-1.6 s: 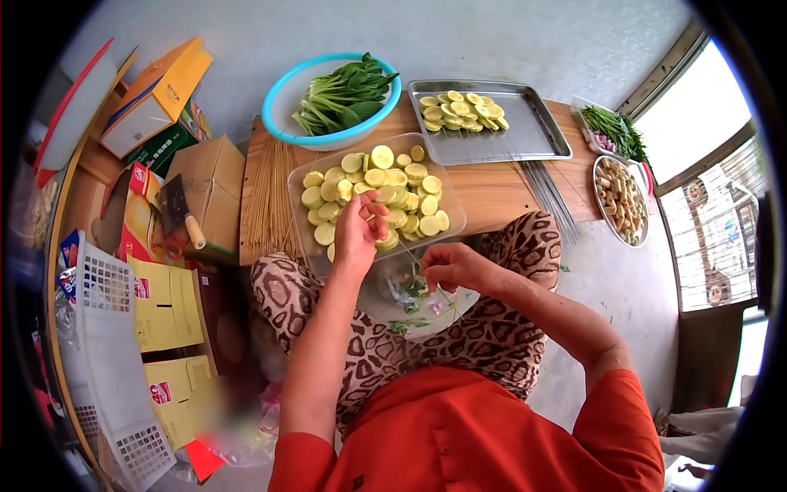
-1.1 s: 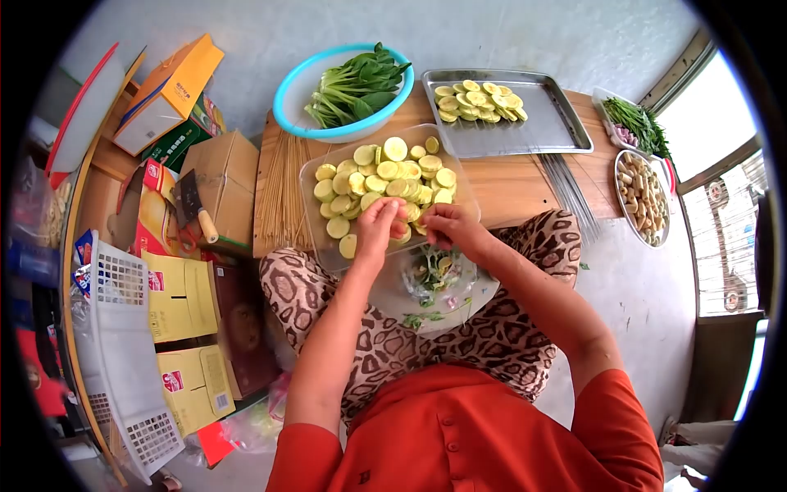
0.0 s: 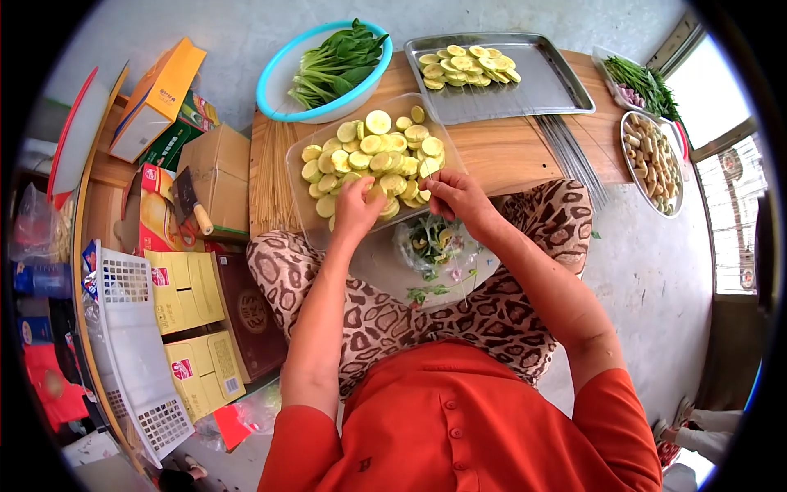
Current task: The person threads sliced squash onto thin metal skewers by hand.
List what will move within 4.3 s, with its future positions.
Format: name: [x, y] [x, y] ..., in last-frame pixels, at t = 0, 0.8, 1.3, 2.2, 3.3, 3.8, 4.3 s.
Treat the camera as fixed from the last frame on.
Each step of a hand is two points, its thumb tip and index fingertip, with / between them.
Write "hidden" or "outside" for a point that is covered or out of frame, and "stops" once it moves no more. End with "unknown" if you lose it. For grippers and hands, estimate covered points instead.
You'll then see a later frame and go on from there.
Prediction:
thin metal skewer: [450, 224] [431, 266] [425, 263] [418, 257] [388, 227] [416, 200] [446, 190]
round yellow squash slice: [373, 192] [350, 174] [350, 173] [356, 172] [339, 171] [389, 150] [430, 137]
left hand: [381, 194]/[374, 179] [337, 170]/[358, 161] [336, 170]/[356, 159] [340, 169]/[364, 156] [326, 167]/[348, 151] [347, 162]/[371, 157] [397, 192]/[385, 187]
right hand: [430, 181]/[422, 191] [387, 219]/[380, 227] [388, 217]/[381, 227] [387, 212]/[377, 220] [374, 212]/[373, 221] [400, 169]/[396, 180] [437, 158]/[429, 166]

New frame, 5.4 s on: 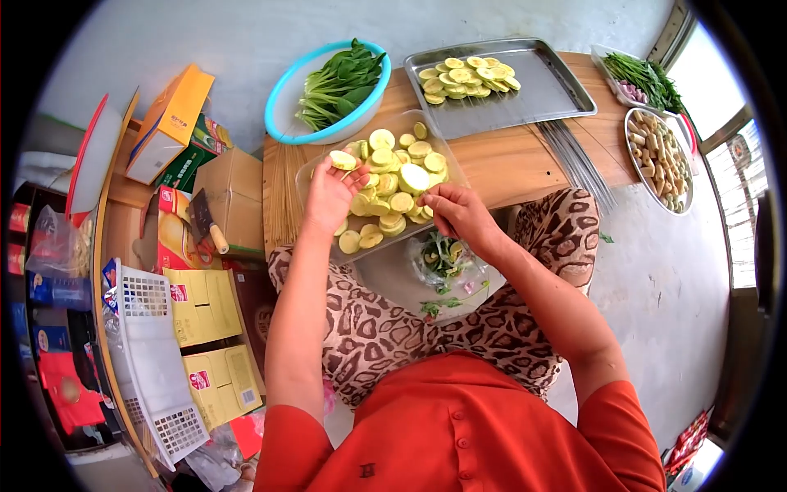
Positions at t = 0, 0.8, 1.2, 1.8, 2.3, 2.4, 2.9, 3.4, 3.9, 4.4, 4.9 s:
thin metal skewer: [446, 226] [420, 250] [421, 252] [418, 253] [414, 249] [412, 248] [406, 242] [401, 234] [385, 222] [379, 217] [407, 165]
round yellow squash slice: [414, 177] [382, 210] [383, 212] [382, 214] [378, 208] [378, 207] [376, 201] [374, 193] [359, 192] [349, 188] [382, 139]
round yellow squash slice: [343, 160] [338, 169] [338, 170] [338, 170] [346, 172] [347, 172] [353, 172] [358, 171] [342, 174] [326, 173] [363, 126]
left hand: [334, 159]/[350, 153] [321, 171]/[341, 157] [320, 173]/[339, 157] [319, 174]/[337, 156] [325, 176]/[345, 158] [327, 176]/[345, 158] [332, 175]/[349, 158] [337, 174]/[357, 157] [328, 175]/[337, 160] [333, 175]/[328, 159] [333, 180]/[344, 170]
right hand: [429, 194]/[423, 206] [397, 224]/[395, 236] [397, 227]/[393, 238] [396, 228]/[392, 240] [391, 224]/[385, 236] [389, 223]/[384, 234] [385, 218]/[381, 229] [382, 211]/[377, 219] [382, 220]/[380, 225] [390, 228]/[390, 225] [425, 179]/[422, 179]

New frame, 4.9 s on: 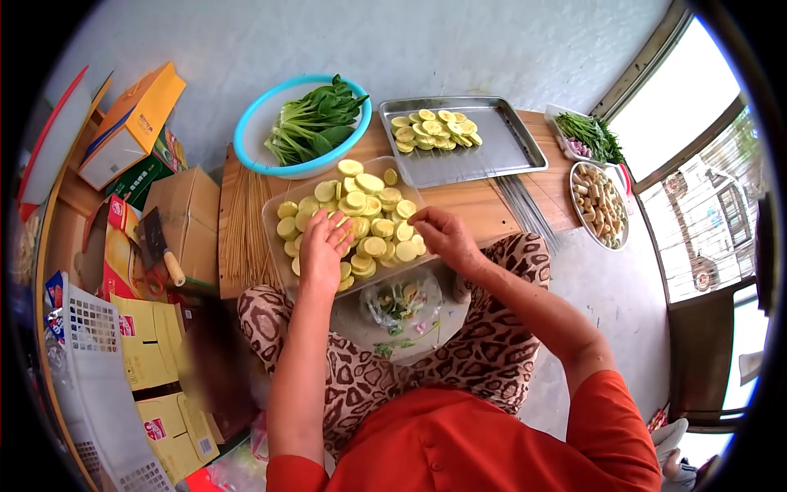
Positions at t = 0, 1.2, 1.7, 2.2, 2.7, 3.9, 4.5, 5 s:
thin metal skewer: [400, 212] [440, 151] hidden hidden hidden hidden hidden hidden
round yellow squash slice: [369, 182] [432, 127] stops
round yellow squash slice: [350, 167] [428, 115] stops
thin metal skewer: hidden hidden hidden [528, 215] [536, 219] [395, 288] [430, 249] [441, 249]
left hand: [323, 218]/[328, 209] [340, 208]/[356, 204] [345, 217]/[356, 213] [355, 220]/[364, 218] [355, 220]/[364, 216] [341, 217]/[355, 215] [309, 226]/[311, 221] [318, 227]/[315, 217]
right hand: [417, 226]/[412, 226] [425, 154]/[429, 153] [541, 216]/[543, 216] [534, 226]/[535, 225] [546, 225]/[543, 228] [397, 283]/[397, 282] [407, 204]/[401, 210] [422, 205]/[415, 212]

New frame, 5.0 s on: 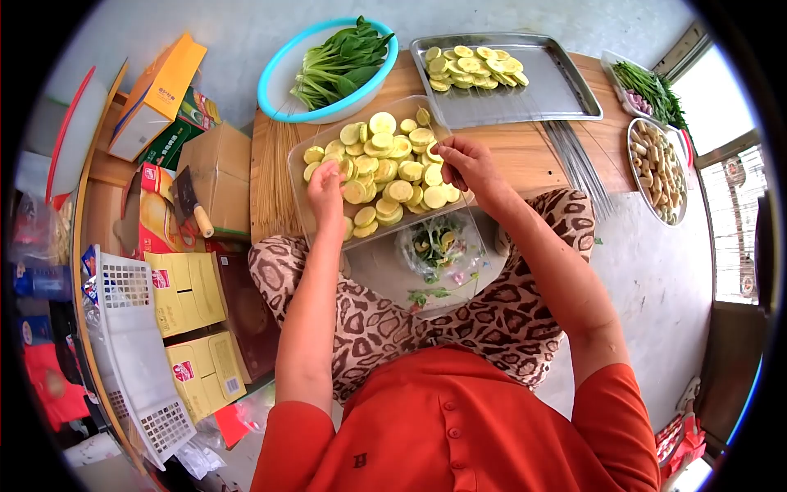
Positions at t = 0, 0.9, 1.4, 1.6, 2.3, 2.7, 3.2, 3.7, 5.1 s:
thin metal skewer: [462, 199] [490, 184] [489, 181] [485, 184] [476, 191] [446, 224] [425, 249] [421, 243] [416, 246]
large round squash slice: hidden hidden hidden hidden [387, 127] [325, 147] [335, 155] stops
left hand: [335, 173]/[334, 163] [419, 146]/[432, 129] [417, 150]/[433, 130] [415, 153]/[432, 131] [393, 149]/[395, 124] [311, 142]/[331, 132] [317, 148]/[337, 137] [322, 144]/[337, 132] [327, 146]/[340, 129]
right hand: [442, 148]/[434, 156] [480, 124]/[470, 129] [477, 125]/[468, 129] [475, 128]/[466, 133] [462, 138]/[455, 145] [415, 171]/[411, 178] [384, 203]/[379, 206] [379, 197]/[375, 202] [378, 198]/[372, 205]

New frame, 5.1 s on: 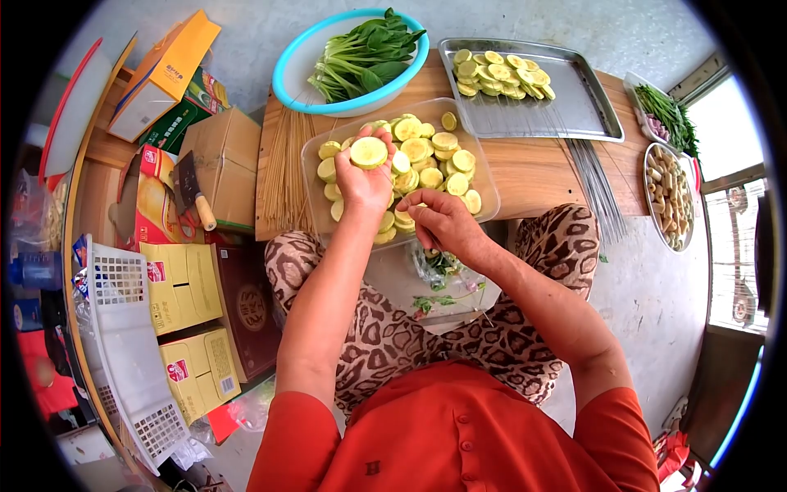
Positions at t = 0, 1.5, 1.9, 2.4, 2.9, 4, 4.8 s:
thin metal skewer: [448, 263] [438, 242] [432, 234] [433, 227] [437, 224] [486, 221] [451, 252]
large round squash slice: [368, 153] [371, 154] [381, 157] [387, 159] [401, 160] [460, 150] [404, 192]
left hand: [353, 144]/[368, 127] [354, 142]/[384, 128] [360, 147]/[390, 131] [362, 146]/[400, 131] [376, 147]/[414, 135] [361, 162]/[344, 154] [330, 150]/[350, 142]
right hand: [411, 209]/[403, 215] [408, 203]/[395, 198] [410, 201]/[397, 195] [409, 190]/[402, 194] [419, 186]/[415, 194] [473, 180]/[461, 183] [428, 218]/[421, 225]

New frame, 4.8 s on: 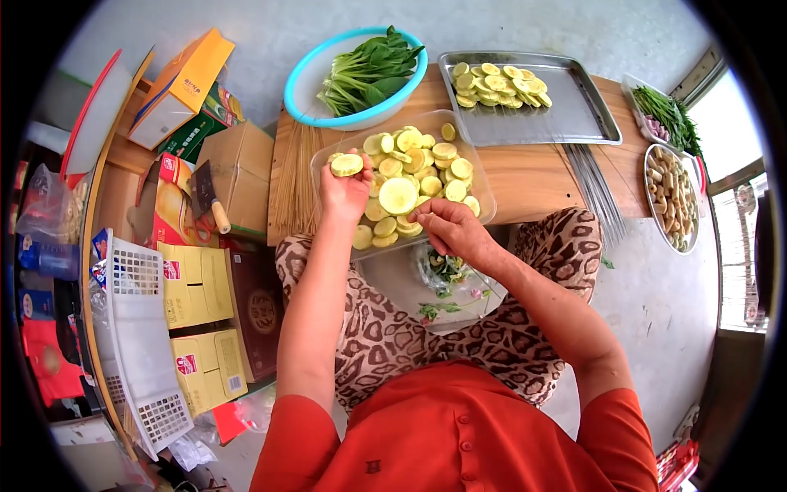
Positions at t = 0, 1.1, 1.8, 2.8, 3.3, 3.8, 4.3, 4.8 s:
thin metal skewer: [443, 248] [439, 243] [436, 236] [421, 229] [414, 227] [396, 210] [408, 202] [504, 137]
large round squash slice: [398, 194] [397, 191] [397, 186] [389, 193] [386, 195] [359, 181] [370, 168] [478, 96]
round yellow squash slice: [347, 165] [365, 160] [374, 162] [365, 165] [364, 169] [331, 160] [342, 150] [463, 79]
left hand: [335, 159]/[353, 152] [350, 153]/[375, 145] [356, 154]/[387, 144] [342, 156]/[375, 145] [335, 159]/[374, 146] [310, 159]/[338, 138] [313, 153]/[341, 139] [335, 150]/[356, 142]
right hand: [421, 217]/[414, 224] [417, 213]/[410, 221] [417, 209]/[409, 216] [406, 215]/[402, 225] [402, 215]/[397, 222] [404, 219]/[398, 221] [424, 209]/[420, 208] [504, 135]/[498, 137]

